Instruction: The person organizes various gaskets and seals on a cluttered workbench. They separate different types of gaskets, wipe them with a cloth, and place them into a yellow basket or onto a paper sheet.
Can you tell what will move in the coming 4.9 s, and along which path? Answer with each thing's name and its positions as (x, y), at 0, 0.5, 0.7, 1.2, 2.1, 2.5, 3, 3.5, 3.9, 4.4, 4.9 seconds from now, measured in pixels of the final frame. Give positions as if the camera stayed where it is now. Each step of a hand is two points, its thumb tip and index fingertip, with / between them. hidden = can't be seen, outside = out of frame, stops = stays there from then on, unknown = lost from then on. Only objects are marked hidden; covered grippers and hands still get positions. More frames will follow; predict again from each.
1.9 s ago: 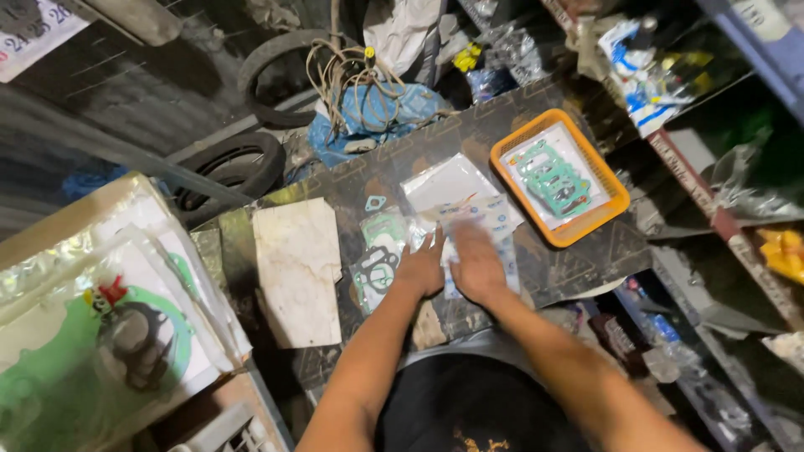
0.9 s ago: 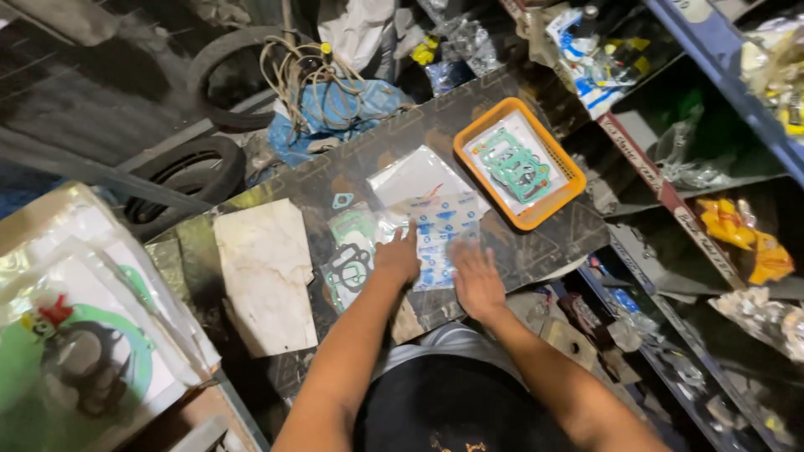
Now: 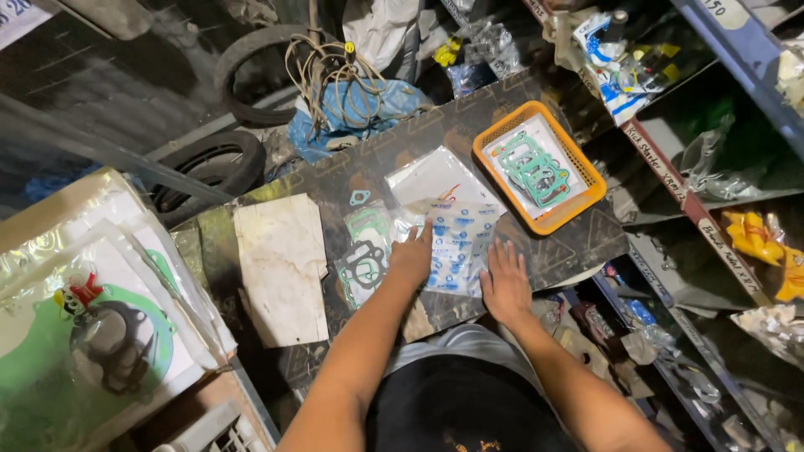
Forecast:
blue-and-white printed plastic packet: (460, 246) (463, 239) (462, 235) (501, 273) (503, 270) (509, 276) (505, 279) (473, 204) (465, 203) stops
grey-green wiping cloth: (456, 262) (451, 267) (453, 264) (469, 244) (495, 236) (485, 246) (483, 255) (481, 207) (481, 196) (501, 207) (490, 193)
left hand: (425, 260)/(426, 222) (431, 243)/(424, 224) (442, 271)/(428, 247) (468, 283)/(453, 254) (484, 275)/(460, 244) (485, 263)/(456, 257) (459, 267)/(448, 273) (471, 245)/(457, 218) (476, 267)/(466, 237) (474, 270)/(466, 240) (470, 271)/(467, 241)
right hand: (482, 271)/(490, 245) (473, 289)/(451, 266) (480, 276)/(454, 260) (492, 267)/(476, 242) (507, 267)/(495, 242) (504, 248)/(497, 242) (514, 250)/(503, 251) (503, 213)/(482, 200) (482, 221)/(472, 197) (493, 244)/(489, 212) (505, 204)/(499, 175)

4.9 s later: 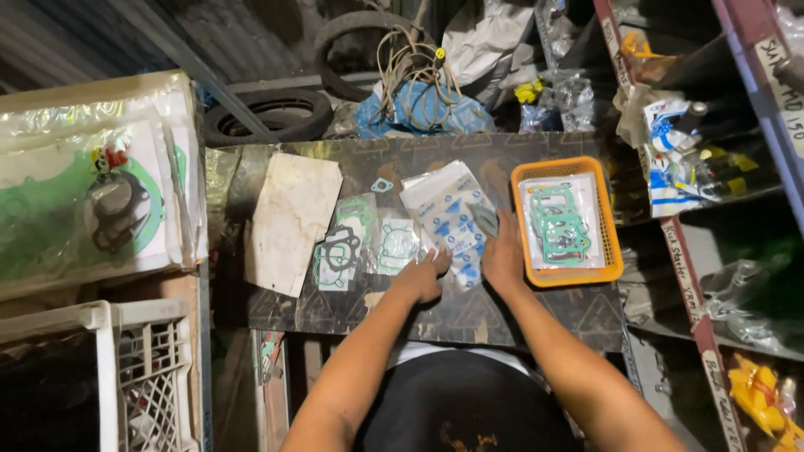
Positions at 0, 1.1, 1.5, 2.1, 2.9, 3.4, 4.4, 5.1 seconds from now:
blue-and-white printed plastic packet: (457, 227) (456, 226) (448, 242) (474, 235) (461, 229) (461, 201) (558, 220) (558, 220)
grey-green wiping cloth: (484, 221) (442, 242) (457, 230) (463, 233) (489, 253) (496, 245) (496, 256) (496, 256)
small clear packet with green outline gasket: (397, 244) (397, 244) (397, 244) (397, 244) (397, 244) (397, 244) (397, 244) (376, 242)
left hand: (436, 287)/(449, 259) (448, 245)/(434, 236) (438, 259)/(427, 243) (443, 246)/(435, 244) (433, 224)/(432, 217) (448, 203)/(451, 206) (510, 216)/(516, 212) (320, 264)/(315, 261)
right hand: (494, 238)/(498, 208) (455, 254)/(457, 218) (436, 252)/(442, 231) (452, 245)/(445, 227) (476, 269)/(472, 247) (469, 270)/(495, 235) (598, 230)/(651, 212) (371, 261)/(384, 237)

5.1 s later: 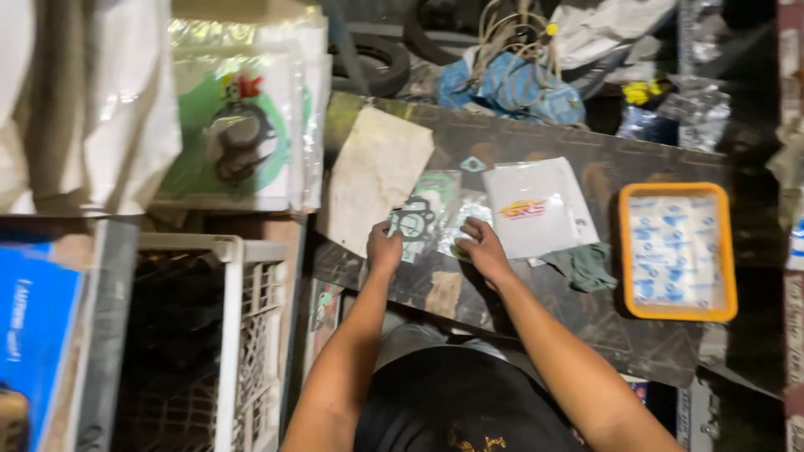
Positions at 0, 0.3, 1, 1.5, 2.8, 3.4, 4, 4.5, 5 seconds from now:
dark metal head gasket: (412, 220) (406, 219) (443, 233) (500, 234) (537, 252) (481, 236) (492, 236) (516, 237) (523, 230)
small clear packet with green outline gasket: (467, 223) (461, 225) (436, 266) stops
left hand: (397, 230)/(388, 224) (398, 233)/(388, 225) (430, 227)/(428, 226) (484, 220)/(487, 225) (520, 236)/(524, 240) (470, 206)/(489, 214) (475, 192)/(475, 220) (495, 186)/(493, 220) (520, 219)/(516, 222)
right hand: (456, 241)/(470, 219) (422, 247)/(420, 221) (462, 235)/(468, 221) (524, 236)/(530, 227) (557, 248)/(562, 244) (511, 230)/(510, 225) (523, 231)/(525, 226) (538, 225)/(534, 222) (537, 224)/(537, 226)

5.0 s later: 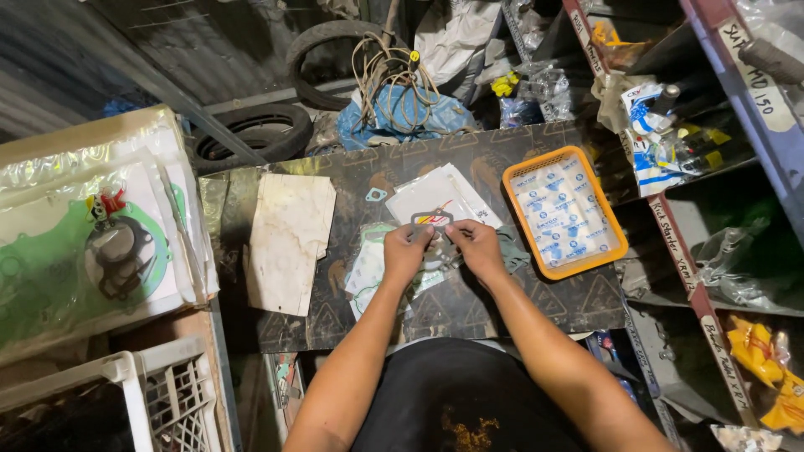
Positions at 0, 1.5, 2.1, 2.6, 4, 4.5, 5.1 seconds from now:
grey-green wiping cloth: (511, 249) (450, 243) (453, 227) (443, 233) (471, 245) (473, 253) (464, 253)
dark metal head gasket: (435, 239) (424, 238) (421, 240) (409, 241) (434, 241) (467, 244) (453, 262)
left hand: (431, 229)/(429, 233) (416, 216)/(418, 219) (413, 214)/(412, 221) (405, 218)/(408, 227) (445, 239)/(443, 238) (472, 240)/(471, 236) (445, 237)/(444, 236)
right hand: (446, 228)/(449, 229) (444, 222)/(445, 219) (435, 225)/(439, 216) (421, 231)/(424, 222) (491, 228)/(492, 217) (488, 242)/(489, 239) (460, 242)/(462, 241)

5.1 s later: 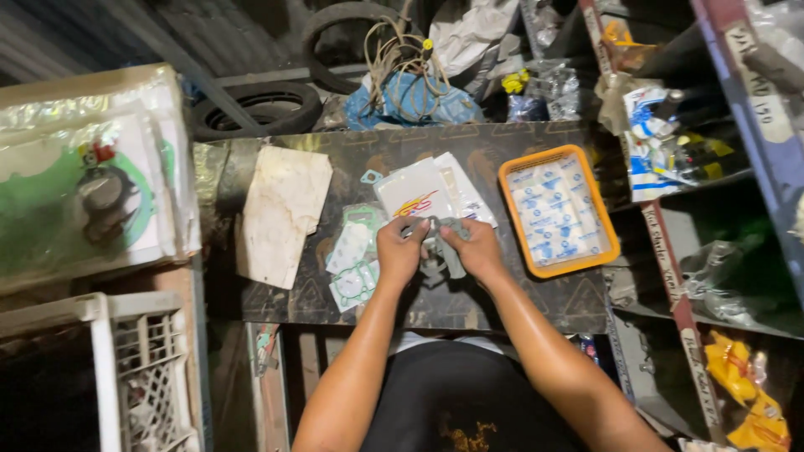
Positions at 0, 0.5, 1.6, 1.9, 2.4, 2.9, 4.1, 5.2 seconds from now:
grey-green wiping cloth: (450, 247) (423, 231) (416, 230) (405, 245) (423, 259) (419, 237) (506, 266) (430, 266)
dark metal head gasket: (430, 250) (392, 223) (377, 200) (398, 203) (395, 237) (390, 234) (486, 213) (536, 188)
small clear packet with green outline gasket: (354, 285) (354, 285) (354, 285) (354, 285) (354, 285) (354, 285) (354, 285) (382, 264)
left hand: (424, 225)/(424, 224) (376, 207)/(376, 206) (348, 183)/(352, 184) (365, 185)/(368, 189) (392, 199)/(407, 214) (380, 180)/(381, 194) (484, 180)/(484, 187) (363, 255)/(363, 253)
right hand: (439, 232)/(442, 231) (415, 205)/(422, 206) (419, 203)/(420, 208) (396, 222)/(397, 226) (412, 259)/(424, 258) (410, 216)/(411, 219) (527, 211)/(508, 227) (412, 234)/(414, 242)

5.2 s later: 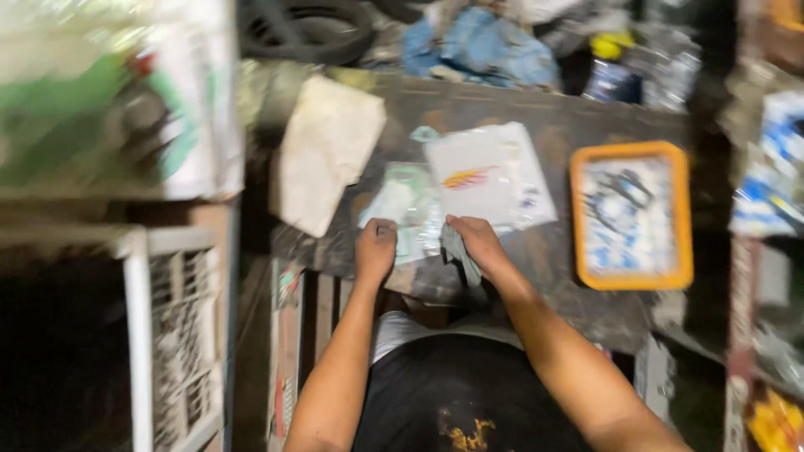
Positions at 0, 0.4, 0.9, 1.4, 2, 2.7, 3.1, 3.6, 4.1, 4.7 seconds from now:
grey-green wiping cloth: (459, 254) (419, 268) (404, 251) (411, 212) (467, 204) (452, 174) (417, 175) (393, 149) (461, 145) (510, 209)
small clear packet with green outline gasket: (410, 244) (386, 246) (369, 218) (392, 207) (458, 218) (406, 158) (379, 123) (390, 142) (442, 167) (492, 147)
left hand: (392, 230)/(392, 227) (379, 252)/(367, 243) (377, 214)/(388, 210) (395, 198)/(425, 195) (444, 195)/(470, 183) (370, 120)/(416, 113) (378, 134)/(374, 124) (394, 127)/(427, 121) (428, 152)/(471, 165) (457, 127)/(497, 132)
right hand: (446, 217)/(446, 224) (393, 240)/(405, 236) (386, 214)/(403, 204) (417, 199)/(420, 172) (471, 243)/(470, 189) (437, 189)/(462, 146) (438, 163)/(423, 144) (368, 200)/(384, 151) (451, 195)/(465, 140) (490, 211)/(501, 190)

